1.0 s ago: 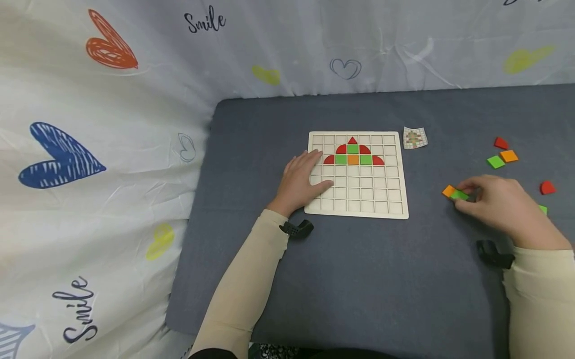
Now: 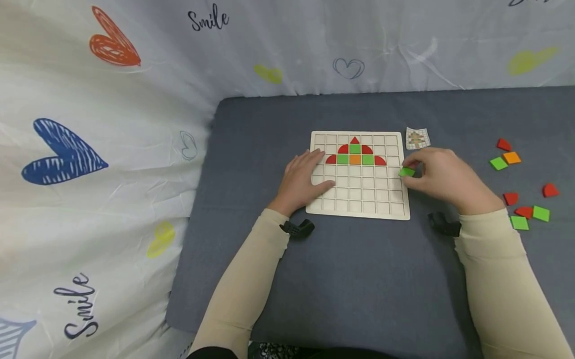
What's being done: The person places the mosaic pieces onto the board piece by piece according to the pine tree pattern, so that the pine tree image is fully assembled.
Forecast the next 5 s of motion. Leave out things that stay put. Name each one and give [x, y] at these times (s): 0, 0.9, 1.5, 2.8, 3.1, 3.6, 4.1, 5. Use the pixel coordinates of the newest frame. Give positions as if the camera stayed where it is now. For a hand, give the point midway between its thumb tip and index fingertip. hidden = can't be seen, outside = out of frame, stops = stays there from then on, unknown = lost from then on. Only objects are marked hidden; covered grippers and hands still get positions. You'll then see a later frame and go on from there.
green square tile: [407, 172] [368, 167] [357, 171] stops
right hand: [403, 173] [365, 168] [354, 172] [353, 176] [356, 176] [357, 179] [364, 186] [415, 186]

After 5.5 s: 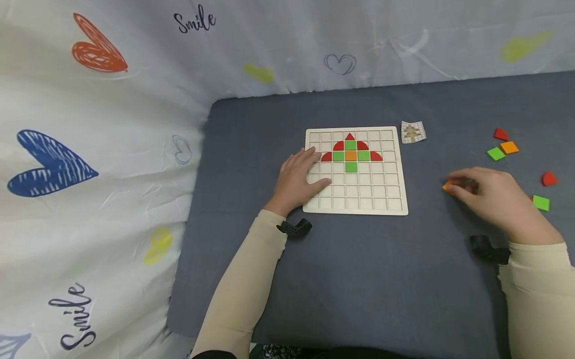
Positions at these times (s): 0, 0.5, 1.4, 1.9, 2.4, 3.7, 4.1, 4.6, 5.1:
red quarter-circle tile: [509, 189] [509, 189] [509, 189] [509, 186] [499, 190] [451, 165] [423, 159] [396, 154] [376, 155]
right hand: [446, 184] [478, 183] [511, 190] [508, 190] [500, 192] [449, 169] [420, 162] [393, 156] [373, 158]

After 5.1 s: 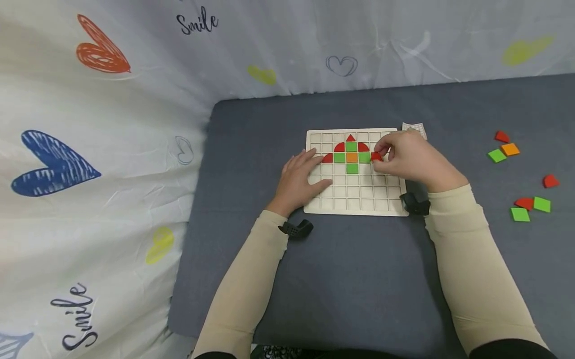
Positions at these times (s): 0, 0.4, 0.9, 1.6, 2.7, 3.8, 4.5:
red quarter-circle tile: [377, 157] [371, 166] [364, 168] stops
right hand: [374, 159] [369, 167] [363, 170] [363, 171] [389, 155] [506, 125] [495, 138]

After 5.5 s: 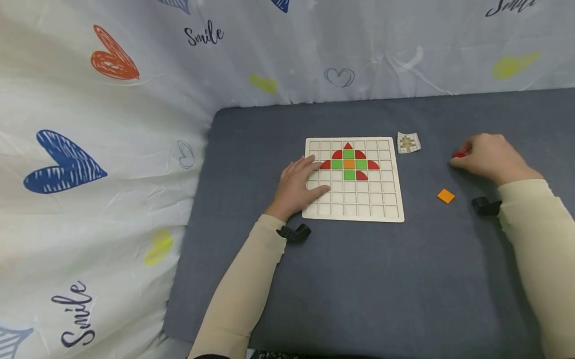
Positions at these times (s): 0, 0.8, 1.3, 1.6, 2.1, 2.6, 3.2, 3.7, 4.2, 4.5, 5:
red quarter-circle tile: [459, 155] [425, 157] [392, 159] [372, 163] [349, 169] [337, 174] stops
right hand: [458, 160] [422, 159] [388, 162] [371, 166] [347, 173] [334, 178] [333, 179] [336, 179] [336, 180] [336, 181] [338, 184]

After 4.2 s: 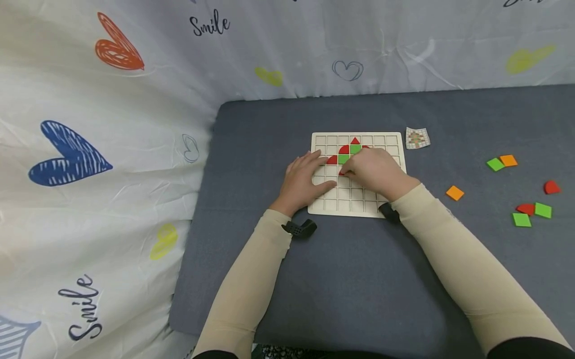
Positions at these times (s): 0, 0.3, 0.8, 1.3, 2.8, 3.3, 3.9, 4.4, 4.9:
orange square tile: [455, 192] [455, 192] [455, 192] [455, 192] [456, 192] [454, 193] [445, 191] [432, 190] [402, 185]
right hand: [343, 176] [343, 177] [345, 180] [360, 182] [445, 191] [449, 197] [442, 193] [428, 193] [399, 187]

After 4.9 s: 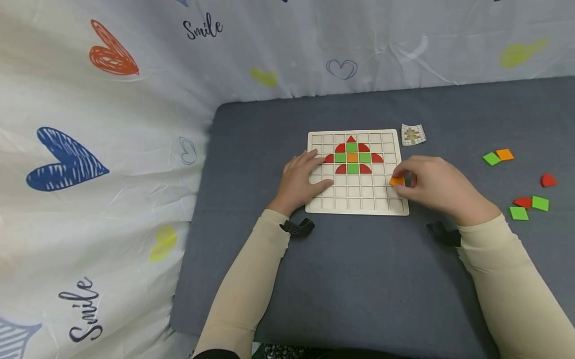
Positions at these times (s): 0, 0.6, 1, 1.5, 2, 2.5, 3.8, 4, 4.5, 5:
orange square tile: [397, 182] [366, 179] [359, 176] [357, 178] stops
right hand: [394, 184] [363, 181] [358, 179] [354, 182] [353, 185] [351, 184] [400, 153] [417, 147] [460, 139] [487, 146]

